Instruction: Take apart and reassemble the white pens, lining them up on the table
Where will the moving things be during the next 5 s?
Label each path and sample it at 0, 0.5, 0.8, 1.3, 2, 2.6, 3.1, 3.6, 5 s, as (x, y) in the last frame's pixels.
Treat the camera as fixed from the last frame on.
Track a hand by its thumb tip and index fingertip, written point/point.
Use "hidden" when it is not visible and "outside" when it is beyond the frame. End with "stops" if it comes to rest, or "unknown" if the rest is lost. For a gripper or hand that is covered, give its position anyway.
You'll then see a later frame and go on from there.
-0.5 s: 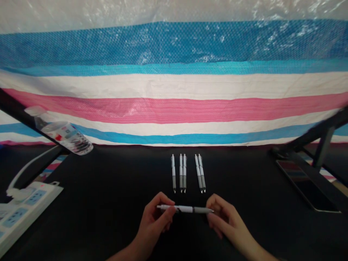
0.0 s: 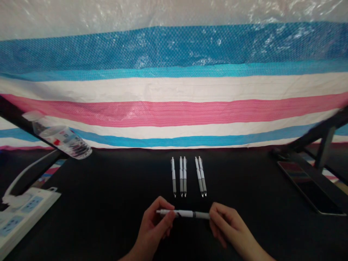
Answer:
white pen with grey grip: (186, 214) (186, 209) (186, 207) (188, 212) (184, 212) (187, 216) (188, 217) (185, 215) (171, 207)
left hand: (174, 209)/(171, 214) (171, 206)/(168, 211) (169, 204)/(166, 209) (180, 211)/(173, 214) (177, 208)/(172, 212) (181, 213)/(175, 214) (180, 212)/(174, 213) (182, 214)/(176, 208) (171, 192)/(165, 178)
right hand: (208, 210)/(211, 226) (214, 209)/(216, 212) (222, 205)/(224, 209) (208, 215)/(207, 214) (207, 215)/(203, 216) (208, 209)/(215, 243) (206, 225)/(209, 238) (201, 225)/(210, 250) (197, 232)/(200, 242)

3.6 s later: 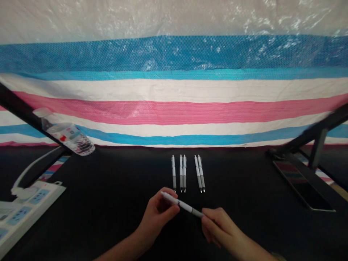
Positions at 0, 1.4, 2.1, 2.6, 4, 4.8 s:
white pen with grey grip: (184, 206) (171, 199) (169, 174) (174, 174) stops
white pen with grey grip: (198, 173) (198, 173) (198, 173) (198, 173) (216, 189) (192, 210)
left hand: (181, 206)/(176, 201) (172, 186)/(165, 174) (171, 165)/(168, 153) (180, 193)/(183, 173) (182, 215)/(185, 196) (179, 200)/(175, 210)
right hand: (199, 216)/(207, 239) (196, 223)/(198, 233) (197, 228)/(193, 231) (203, 215)/(197, 219) (231, 195)/(236, 197) (205, 214)/(199, 209)

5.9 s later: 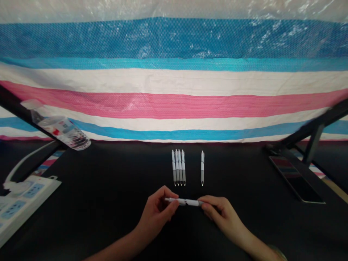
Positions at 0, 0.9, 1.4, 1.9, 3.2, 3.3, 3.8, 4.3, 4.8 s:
white pen with grey grip: (189, 202) (184, 197) (184, 195) (183, 196) (184, 199) (183, 198) (181, 197) stops
left hand: (180, 199)/(176, 202) (169, 191)/(169, 195) (169, 190)/(169, 195) (169, 190)/(169, 194) (171, 192)/(169, 197) (171, 191)/(168, 197) (168, 193)/(166, 198) stops
right hand: (199, 203)/(193, 209) (204, 193)/(206, 208) (203, 196)/(202, 205) (203, 195)/(206, 207) (203, 202)/(201, 200) (201, 202)/(196, 197) (202, 203)/(198, 198) (201, 204)/(201, 216) (199, 206)/(198, 211)

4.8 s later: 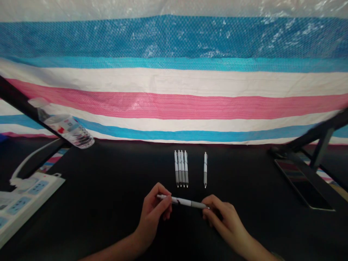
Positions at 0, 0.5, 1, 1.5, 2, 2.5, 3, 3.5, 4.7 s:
white pen with grey grip: (183, 202) (187, 203) (176, 193) (177, 201) (177, 201) (176, 198) (174, 170) stops
white pen with grey grip: (206, 170) (206, 170) (206, 170) (206, 170) (206, 170) (206, 170) (206, 170) (206, 170) (195, 206)
left hand: (171, 194)/(168, 199) (177, 199)/(174, 198) (175, 186)/(174, 180) (180, 189)/(176, 173) (178, 186)/(173, 173) (178, 184)/(172, 166) (176, 162)/(171, 145) (175, 187)/(175, 164) (178, 215)/(178, 198)
right hand: (203, 209)/(201, 214) (205, 207)/(213, 224) (196, 224)/(191, 219) (197, 223)/(191, 218) (197, 223)/(192, 219) (197, 221)/(191, 218) (198, 218)/(193, 215) (209, 199)/(202, 197) (213, 203)/(212, 205)

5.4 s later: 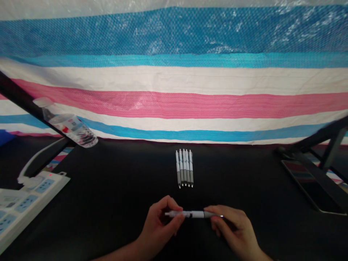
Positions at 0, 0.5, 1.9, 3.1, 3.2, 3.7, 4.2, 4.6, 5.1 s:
white pen with grey grip: (195, 214) (194, 216) (187, 204) (186, 193) (186, 195) (188, 207) (186, 207) (186, 207) (189, 209)
left hand: (184, 214)/(179, 216) (183, 210)/(178, 214) (174, 200)/(173, 202) (165, 189)/(163, 193) (167, 190)/(166, 195) (180, 204)/(174, 207) (177, 201)/(173, 204) (178, 201)/(173, 205) (181, 208)/(176, 208)
right hand: (210, 215)/(202, 214) (212, 219)/(204, 214) (207, 207)/(208, 214) (220, 199)/(218, 203) (217, 201)/(215, 204) (210, 209)/(209, 224) (208, 210)/(206, 225) (206, 213)/(203, 220) (209, 208)/(217, 234)

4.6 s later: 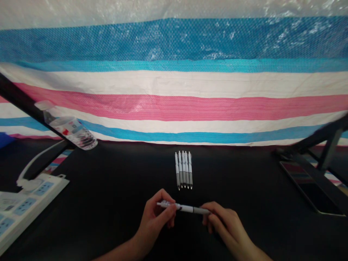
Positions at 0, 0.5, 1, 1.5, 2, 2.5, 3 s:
white pen with grey grip: (185, 208) (188, 211) (176, 198) (176, 207) (175, 201) (175, 202) (171, 180)
left hand: (177, 203)/(172, 207) (181, 209)/(176, 210) (174, 192)/(175, 186) (178, 195)/(175, 176) (177, 191)/(172, 174) (175, 188)/(170, 171) (172, 171)/(168, 156)
right hand: (206, 214)/(202, 222) (208, 209)/(216, 236) (205, 216)/(201, 231) (204, 215)/(201, 231) (204, 216)/(201, 230) (204, 214)/(200, 229) (203, 210)/(200, 223)

